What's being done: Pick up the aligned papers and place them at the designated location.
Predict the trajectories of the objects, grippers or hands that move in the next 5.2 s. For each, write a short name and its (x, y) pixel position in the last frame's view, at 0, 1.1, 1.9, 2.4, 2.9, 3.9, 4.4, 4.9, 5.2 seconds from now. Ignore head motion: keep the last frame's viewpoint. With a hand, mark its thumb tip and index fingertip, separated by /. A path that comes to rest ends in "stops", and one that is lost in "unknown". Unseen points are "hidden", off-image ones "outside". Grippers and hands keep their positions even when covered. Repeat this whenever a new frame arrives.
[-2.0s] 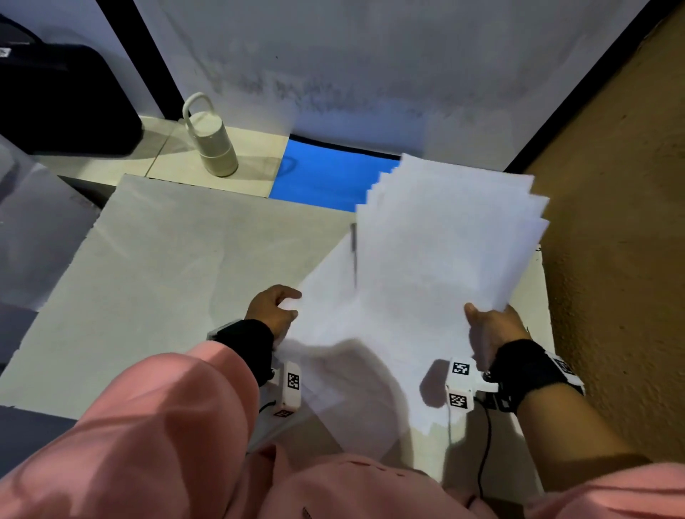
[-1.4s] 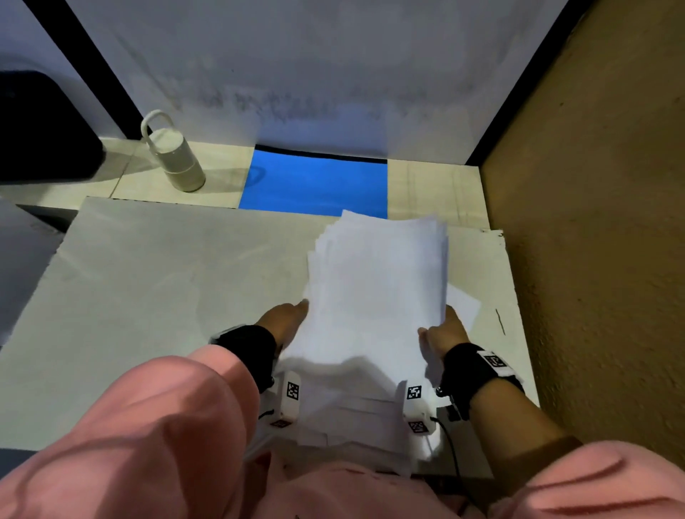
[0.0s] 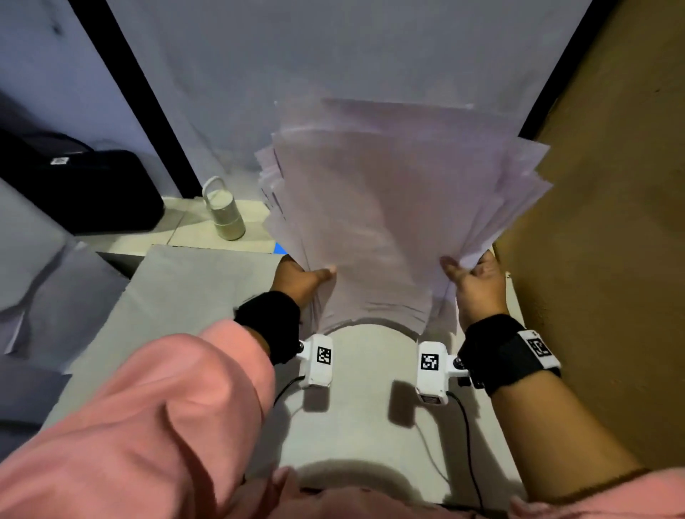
stack of white papers: (387, 214) (375, 250) (371, 244) (357, 245) (358, 251) (365, 245) (354, 259) stops
left hand: (333, 268)/(318, 254) (340, 246)/(336, 220) (341, 217)/(329, 193) (314, 174)/(316, 183) (311, 182)/(316, 196) (328, 204)/(325, 201) (298, 189)/(307, 200) (311, 197)/(312, 209) (306, 200)/(312, 211)
right hand: (440, 262)/(452, 247) (423, 246)/(431, 224) (419, 230)/(461, 193) (403, 235)/(424, 200) (399, 240)/(421, 205) (412, 235)/(423, 219) (402, 246)/(426, 212) (400, 244)/(447, 212) (415, 240)/(441, 221)

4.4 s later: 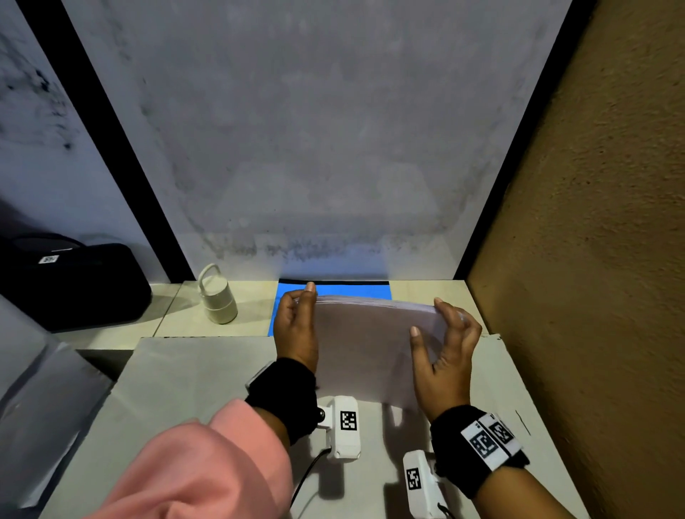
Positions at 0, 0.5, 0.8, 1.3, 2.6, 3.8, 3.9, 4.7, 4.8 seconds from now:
left hand: (311, 285)/(319, 293) (325, 292)/(325, 301) (323, 297)/(324, 303) (318, 299)/(323, 302) (326, 305)/(319, 304) (319, 289)/(323, 305) (314, 291)/(319, 304) (349, 316)/(331, 306) (343, 308)/(325, 300)
right hand: (412, 330)/(431, 300) (411, 330)/(452, 300) (428, 328)/(446, 306) (414, 336)/(442, 317) (426, 322)/(435, 313) (409, 333)/(415, 308) (408, 334)/(418, 308) (415, 335)/(425, 318) (418, 330)/(426, 319)

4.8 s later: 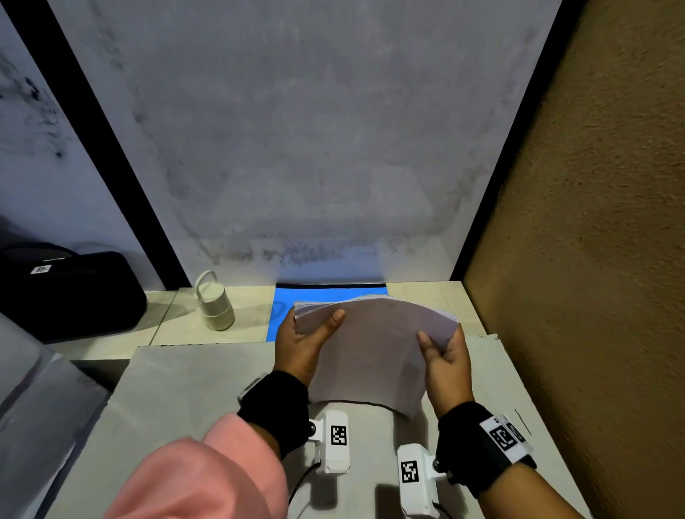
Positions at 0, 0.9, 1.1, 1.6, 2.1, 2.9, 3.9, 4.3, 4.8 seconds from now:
stack of white papers: (370, 351) (366, 356) (368, 356) (373, 352) (388, 351) (363, 378) (357, 371) (355, 367) (352, 360)
left hand: (343, 313)/(324, 305) (307, 298)/(316, 307) (330, 309)/(321, 308) (329, 315)/(304, 283) (338, 319)/(341, 311) (292, 368)/(289, 359) (286, 358)/(282, 347) (282, 353)/(281, 347) (295, 372)/(285, 361)
right hand: (418, 333)/(426, 321) (414, 341)/(431, 311) (411, 341)/(449, 307) (416, 341)/(413, 322) (413, 340)/(421, 337) (436, 382)/(438, 376) (442, 369)/(439, 343) (423, 366)/(423, 359) (419, 374)/(417, 373)

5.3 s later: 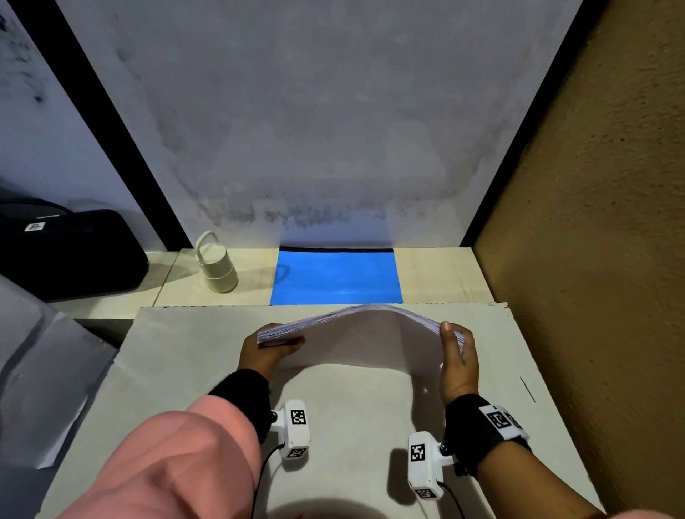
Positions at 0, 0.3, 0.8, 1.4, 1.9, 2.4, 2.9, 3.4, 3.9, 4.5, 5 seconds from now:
stack of white papers: (362, 337) (362, 337) (357, 339) (359, 337) (357, 336) (356, 338) (359, 334) (359, 323) (353, 337) (357, 328) (374, 308)
left hand: (303, 345)/(294, 332) (301, 341)/(290, 326) (295, 337)/(288, 324) (286, 337)/(285, 325) (284, 331)/(283, 321) (285, 329)/(283, 320) (291, 336)/(288, 326) (296, 337)/(293, 326) (303, 333)/(296, 323) (297, 328)/(253, 307) (333, 317)/(322, 303)
right hand: (445, 321)/(442, 324) (437, 320)/(442, 320) (457, 318)/(441, 324) (403, 371)/(444, 308) (421, 398)/(444, 309) (441, 341)/(432, 331) (430, 344)/(430, 338) (433, 347)/(434, 343) (411, 334)/(414, 310) (381, 308)/(371, 302) (420, 319)/(419, 302)

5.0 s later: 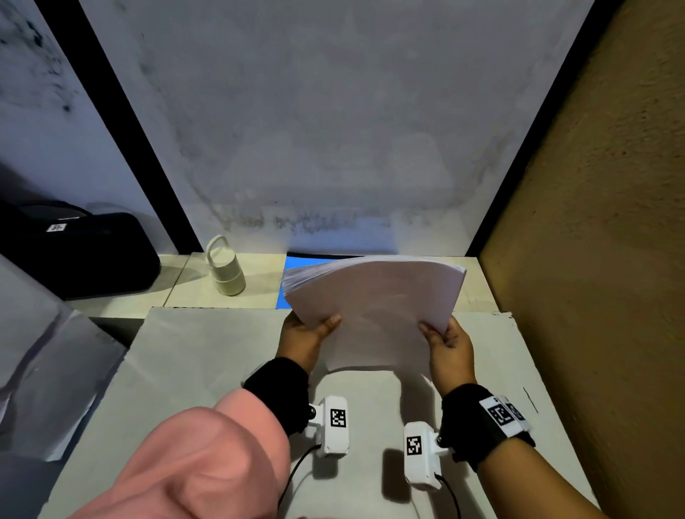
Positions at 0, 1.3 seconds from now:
stack of white papers: (377, 312) (490, 404)
left hand: (336, 320)/(326, 306) (445, 385)/(434, 379)
right hand: (422, 324)/(420, 308) (545, 401)/(546, 399)

